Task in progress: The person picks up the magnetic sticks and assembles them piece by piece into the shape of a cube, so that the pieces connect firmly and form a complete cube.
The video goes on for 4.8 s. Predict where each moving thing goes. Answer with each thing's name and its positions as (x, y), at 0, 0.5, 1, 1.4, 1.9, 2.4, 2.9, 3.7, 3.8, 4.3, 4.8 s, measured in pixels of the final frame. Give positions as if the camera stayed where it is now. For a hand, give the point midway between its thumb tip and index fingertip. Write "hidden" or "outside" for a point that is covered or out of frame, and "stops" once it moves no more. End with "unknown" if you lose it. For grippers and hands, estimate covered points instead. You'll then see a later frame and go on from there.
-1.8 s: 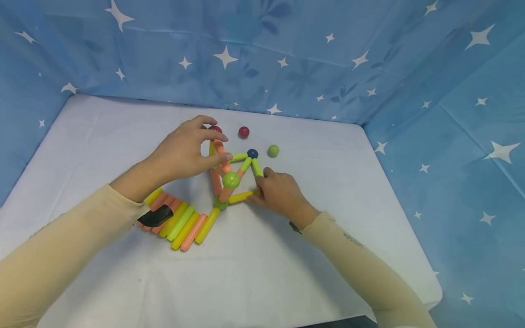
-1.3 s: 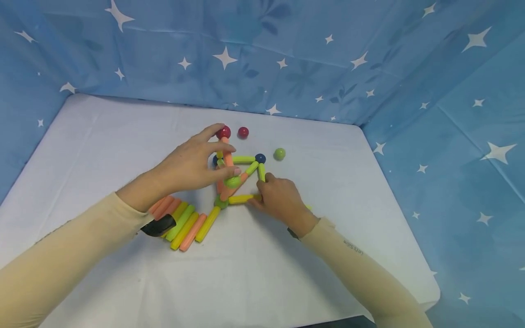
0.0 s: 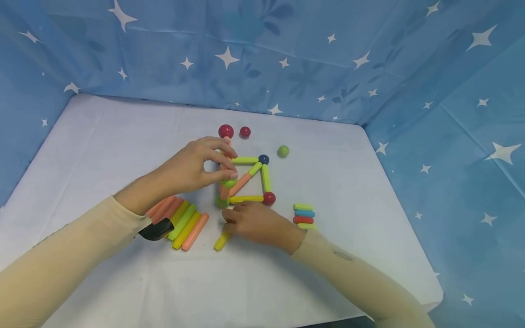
long yellow stick: (226, 236) (264, 178) (259, 179) (258, 180) (257, 178) (253, 168) stops
green magnetic ball: (283, 151) (283, 151) (283, 151) (283, 151) (288, 158) (289, 182) (283, 171) stops
long orange stick: (195, 232) (195, 232) (195, 232) (195, 232) (195, 232) (195, 232) (195, 232) (195, 232) (195, 232) (196, 232) (215, 248)
left hand: (238, 177) (241, 179) (250, 184) (250, 183) (248, 181) (245, 171) stops
right hand: (235, 232) (266, 184) (263, 184) (285, 147) (288, 165) (289, 184) (285, 172) (280, 204) (266, 215) (215, 239) (227, 245)

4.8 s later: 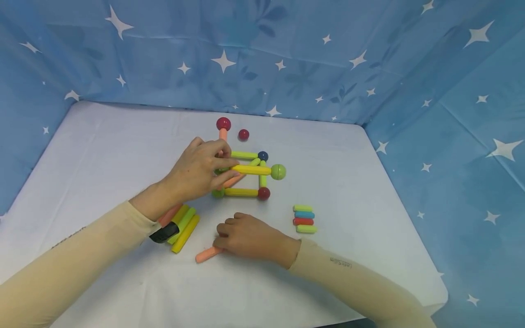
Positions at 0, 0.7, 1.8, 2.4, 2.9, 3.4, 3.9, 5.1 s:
long orange stick: (213, 251) (270, 187) (269, 185) (268, 184) (269, 183) hidden hidden (268, 184)
short lime stick: (303, 209) hidden hidden (300, 207) (274, 210) (233, 194) (229, 188) (230, 185)
left hand: (242, 172) (239, 170) (229, 171) stops
right hand: (226, 248) (273, 193) (279, 190) (299, 209) (274, 210) (239, 193) (238, 188) (202, 241)

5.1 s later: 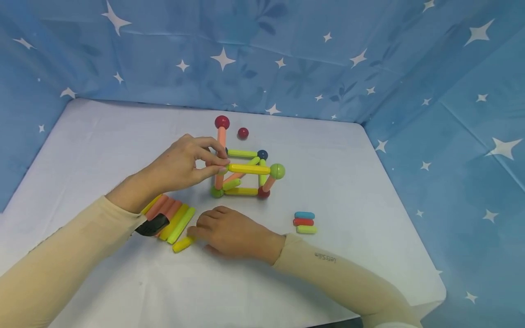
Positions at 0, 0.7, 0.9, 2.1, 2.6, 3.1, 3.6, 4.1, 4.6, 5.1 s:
long yellow stick: (249, 169) (249, 169) (249, 169) (248, 167) (247, 167) (250, 166) (251, 167) (225, 169) (222, 167) (216, 163)
green magnetic ball: (277, 171) (277, 171) (277, 171) (276, 168) (276, 168) (278, 167) (279, 168) (248, 188) (243, 187) (213, 189)
long orange stick: (269, 183) (270, 182) hidden hidden hidden (266, 187) (267, 186) (244, 198) (240, 198) (218, 202)
short lime stick: (231, 185) (232, 184) (231, 185) (230, 188) (230, 187) (231, 186) (232, 185) (213, 178) (211, 176) hidden
long yellow stick: (189, 241) (241, 205) (249, 191) (254, 182) (255, 182) (255, 180) (253, 178) (230, 183) (226, 181) hidden
left hand: (228, 169) (228, 170) (228, 170) (227, 170) (227, 169) (233, 170) (231, 171) (210, 156) (207, 151) (215, 148)
right hand: (202, 241) (253, 206) (265, 193) (269, 183) (272, 175) (271, 169) (272, 169) (260, 200) (271, 185) (271, 207)

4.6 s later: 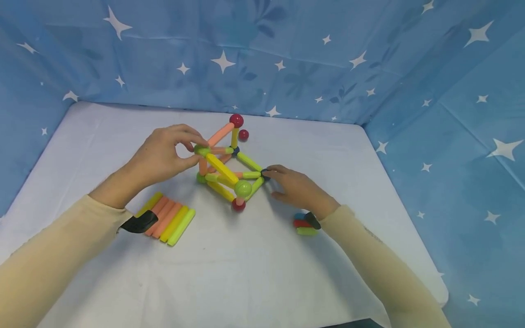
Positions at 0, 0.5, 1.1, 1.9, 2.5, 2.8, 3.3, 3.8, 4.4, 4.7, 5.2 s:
magnetic stick and ball frame: (232, 167) (241, 175) stops
long yellow stick: (221, 169) (216, 165) (218, 162) (218, 157) stops
green magnetic ball: (243, 189) (213, 191) (218, 188) (217, 182) stops
long orange stick: (240, 200) (218, 204) (217, 200) (216, 195) stops
long lime stick: (181, 227) (181, 227) (181, 227) (181, 227) (181, 227) (181, 227) (181, 227) (190, 236) (227, 236) (253, 192) (246, 183)
left hand: (206, 154) (215, 150) (223, 189) stops
right hand: (271, 187) (271, 208) (269, 208) (224, 180) (230, 178) (234, 208) (200, 240) (200, 237) (234, 236) (254, 196) (249, 186)

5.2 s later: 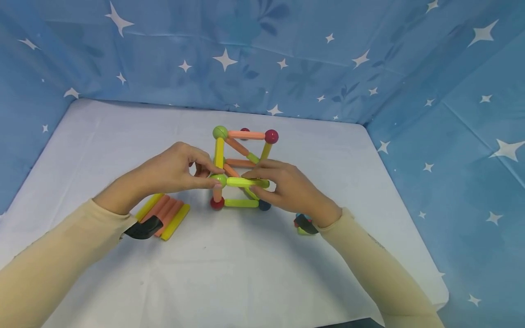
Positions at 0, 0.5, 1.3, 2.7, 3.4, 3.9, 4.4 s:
red magnetic ball: (244, 132) (244, 132) (244, 132) (244, 132) (272, 156) (292, 173) (277, 183)
left hand: (224, 184) (239, 186) stops
right hand: (251, 185) (251, 183) (272, 198) (255, 138) (270, 146) (292, 176) (280, 184)

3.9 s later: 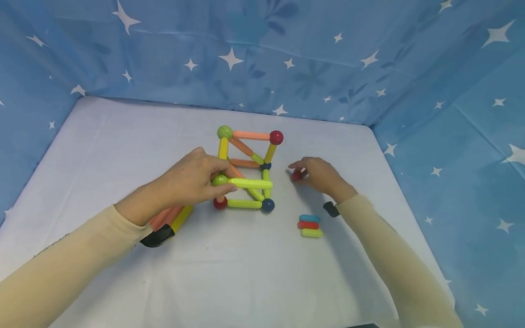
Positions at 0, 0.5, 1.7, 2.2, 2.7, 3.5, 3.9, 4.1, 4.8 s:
red magnetic ball: (297, 175) (282, 186) (280, 179) stops
long yellow stick: (180, 220) (180, 220) (180, 220) (180, 220) (189, 233) (250, 217) (273, 195) (274, 192) (271, 189)
left hand: (238, 188) (240, 188) (238, 180) (238, 179) stops
right hand: (296, 178) (284, 186) (275, 211) (211, 239) (203, 237) (249, 222) (274, 201) stops

